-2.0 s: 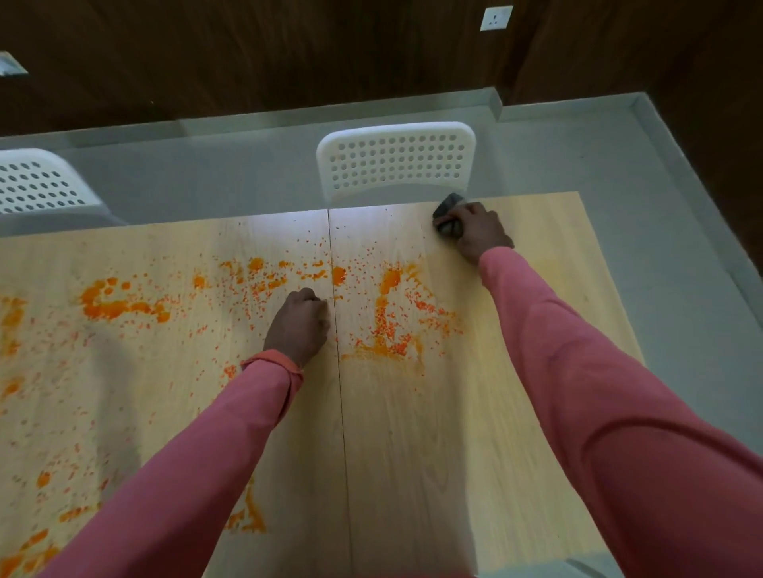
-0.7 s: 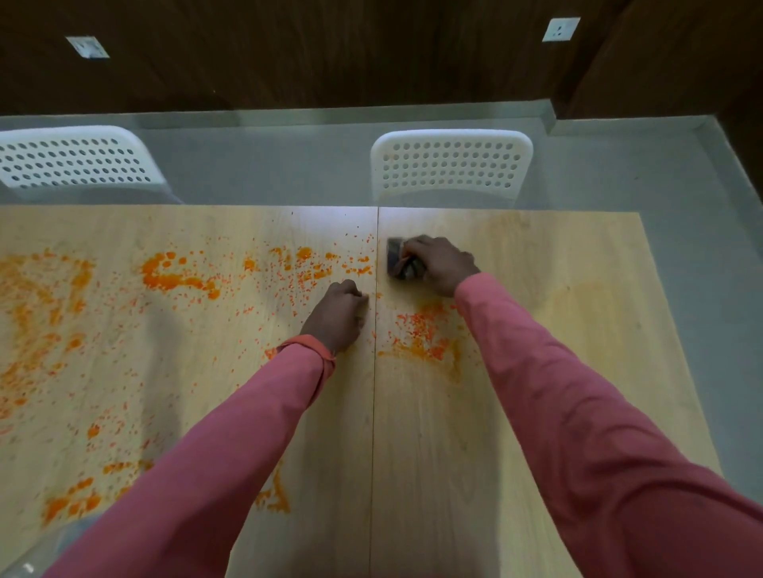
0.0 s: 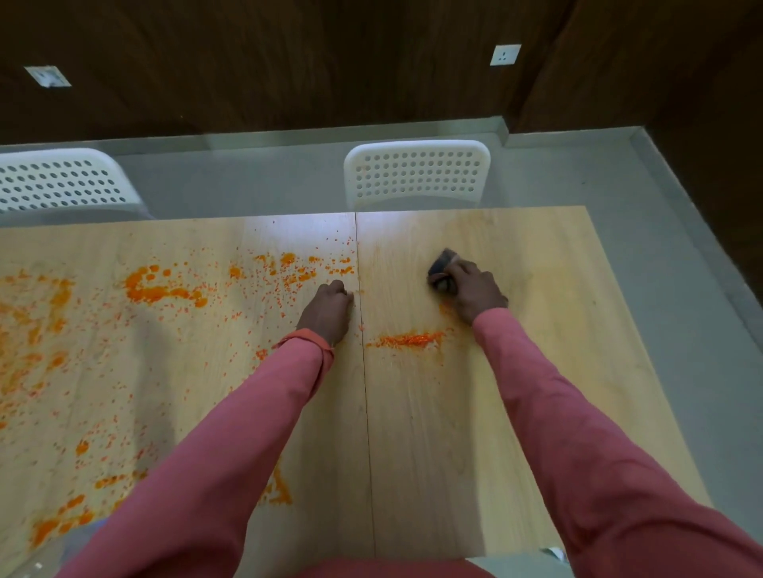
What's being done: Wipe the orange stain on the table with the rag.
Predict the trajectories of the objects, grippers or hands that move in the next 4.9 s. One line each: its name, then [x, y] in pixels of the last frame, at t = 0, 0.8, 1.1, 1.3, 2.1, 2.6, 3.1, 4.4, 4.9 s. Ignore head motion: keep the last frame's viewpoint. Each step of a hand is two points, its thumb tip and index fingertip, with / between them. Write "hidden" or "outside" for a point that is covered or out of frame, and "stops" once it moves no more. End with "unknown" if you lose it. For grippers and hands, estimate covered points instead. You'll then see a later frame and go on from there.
dark checked rag: [442, 272] [386, 318] [430, 312] [405, 332] [266, 348] [275, 348] [360, 297] [311, 225] [204, 310]
left hand: [338, 311]/[348, 295] [329, 344]/[338, 319] [336, 382]/[322, 328] [328, 386]/[303, 340] [278, 418]/[204, 394] [272, 424]/[204, 397] [276, 422]/[207, 393] [284, 371]/[201, 351] [265, 362]/[203, 355]
right hand: [457, 288]/[442, 271] [397, 339]/[390, 318] [433, 322]/[427, 306] [406, 351]/[412, 330] [279, 366]/[260, 342] [281, 365]/[270, 344] [364, 305]/[364, 292] [327, 235]/[305, 221] [231, 311]/[203, 309]

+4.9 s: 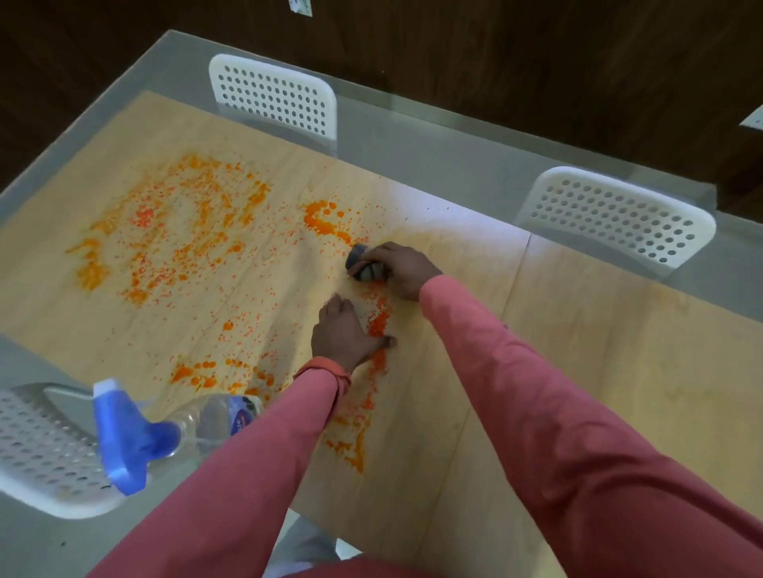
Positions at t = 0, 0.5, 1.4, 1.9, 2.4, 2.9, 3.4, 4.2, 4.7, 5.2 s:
dark checked rag: [364, 263] [379, 209] [269, 245] [329, 181] [304, 220] [247, 261] [406, 274] [396, 317] [371, 296] [355, 354]
left hand: [394, 336]/[344, 301] [316, 319]/[297, 295] [317, 321]/[301, 294] [316, 320]/[298, 292] [316, 321]/[300, 294] [317, 346]/[305, 327] [313, 353]/[287, 326] [313, 371]/[291, 341] [319, 398]/[299, 359] [333, 477]/[303, 407]
right hand: [384, 275]/[362, 262] [394, 224]/[374, 214] [304, 250]/[269, 248] [350, 195]/[320, 181] [330, 237]/[302, 212] [271, 277]/[248, 258] [414, 296]/[405, 275] [394, 344]/[396, 321] [383, 323]/[372, 287] [359, 357]/[367, 326]

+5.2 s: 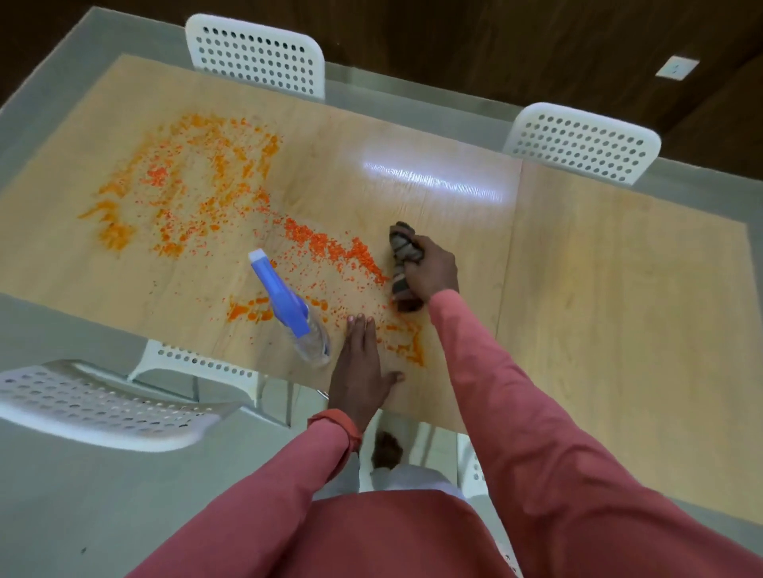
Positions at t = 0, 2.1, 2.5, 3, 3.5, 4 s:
dark checked rag: [404, 265] [346, 252] [346, 285] [416, 348] [406, 374] [400, 379]
clear spray bottle with blue trigger head: [303, 324] [303, 324] [303, 324] [303, 324] [303, 324] [331, 331]
left hand: [404, 368]/[367, 315] [346, 395]/[348, 393] [347, 394]/[348, 392] [343, 401]/[344, 396] [312, 433]/[331, 409] [309, 426]/[337, 394]
right hand: [410, 264]/[410, 239] [359, 241]/[359, 227] [341, 289]/[363, 268] [412, 376]/[405, 330] [357, 378]/[374, 344] [303, 346]/[329, 342]

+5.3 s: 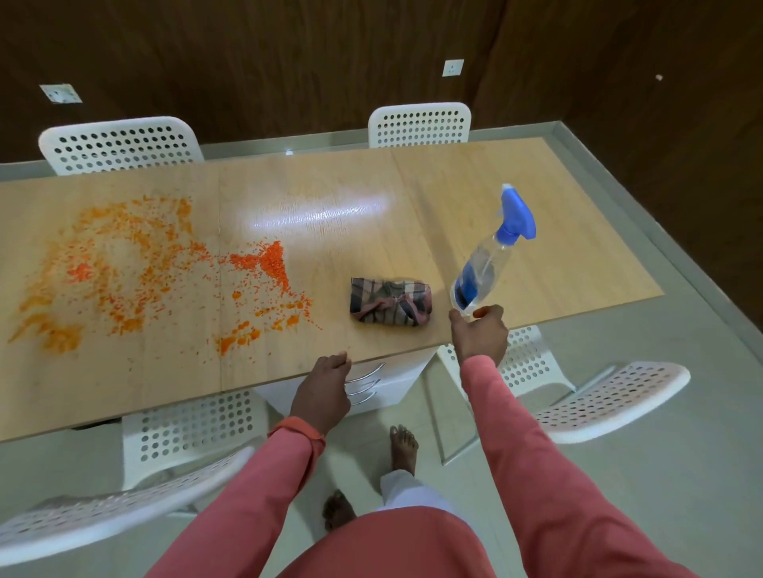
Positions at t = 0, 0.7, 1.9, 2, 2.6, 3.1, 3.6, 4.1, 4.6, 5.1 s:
dark checked rag: [390, 301] [363, 283] [334, 295] [299, 299] [277, 319] [395, 302] [276, 299] [238, 304] [180, 321] [171, 342]
left hand: [336, 385]/[349, 354] [312, 355]/[315, 351] [236, 378]/[197, 328] [235, 378]/[197, 329] [232, 379]/[195, 329] [237, 379]/[202, 333] [238, 379]/[205, 336] [233, 375]/[204, 336] [133, 371]/[143, 356] [124, 371]/[136, 363]
right hand: [454, 313]/[475, 318] [387, 296]/[375, 279] [352, 310]/[361, 297] [315, 313]/[322, 300] [306, 332]/[306, 305] [417, 319]/[424, 303] [306, 323]/[307, 295] [258, 322]/[270, 298] [197, 328]/[220, 305] [192, 345]/[226, 329]

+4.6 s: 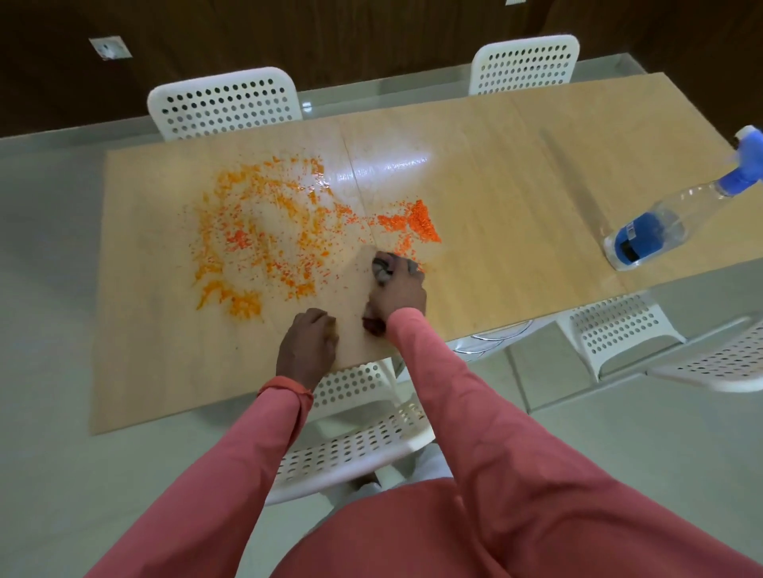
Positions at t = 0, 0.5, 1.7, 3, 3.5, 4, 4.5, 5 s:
dark checked rag: [380, 284] [382, 306] [440, 214] [306, 202] [317, 219] [369, 251] [352, 275] [316, 298]
left hand: [328, 334]/[329, 319] [319, 334]/[323, 326] [348, 290]/[341, 278] [333, 294]/[326, 286] [284, 308]/[277, 297] [244, 333]/[248, 336] [229, 339]/[238, 347] [238, 341]/[248, 344]
right hand: [383, 290]/[395, 267] [382, 307]/[405, 291] [449, 225]/[455, 205] [323, 209]/[306, 186] [327, 230]/[332, 212] [373, 262]/[391, 252] [355, 292]/[372, 276] [323, 312]/[336, 290]

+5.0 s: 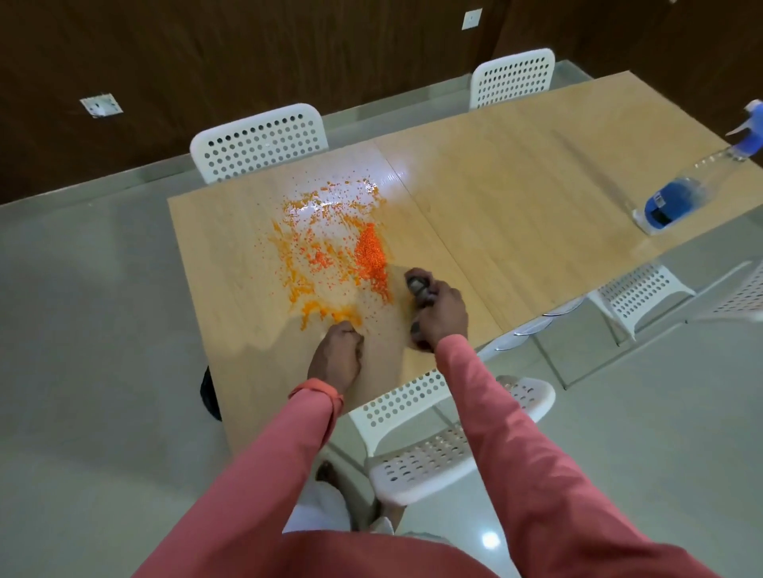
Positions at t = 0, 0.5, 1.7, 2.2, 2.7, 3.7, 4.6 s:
dark checked rag: [421, 298] [375, 314] [308, 297] [362, 292] [400, 270] [357, 218] [327, 217]
left hand: [353, 351]/[361, 353] [331, 348]/[334, 347] [249, 316]/[251, 317] [263, 303]/[268, 290] [271, 304]/[260, 247] [272, 303]/[261, 247] [251, 217]/[262, 209]
right hand: [433, 308]/[435, 288] [376, 321]/[390, 297] [312, 294]/[336, 291] [345, 303]/[375, 297] [400, 282]/[422, 262] [366, 233]/[359, 217] [338, 231]/[322, 221]

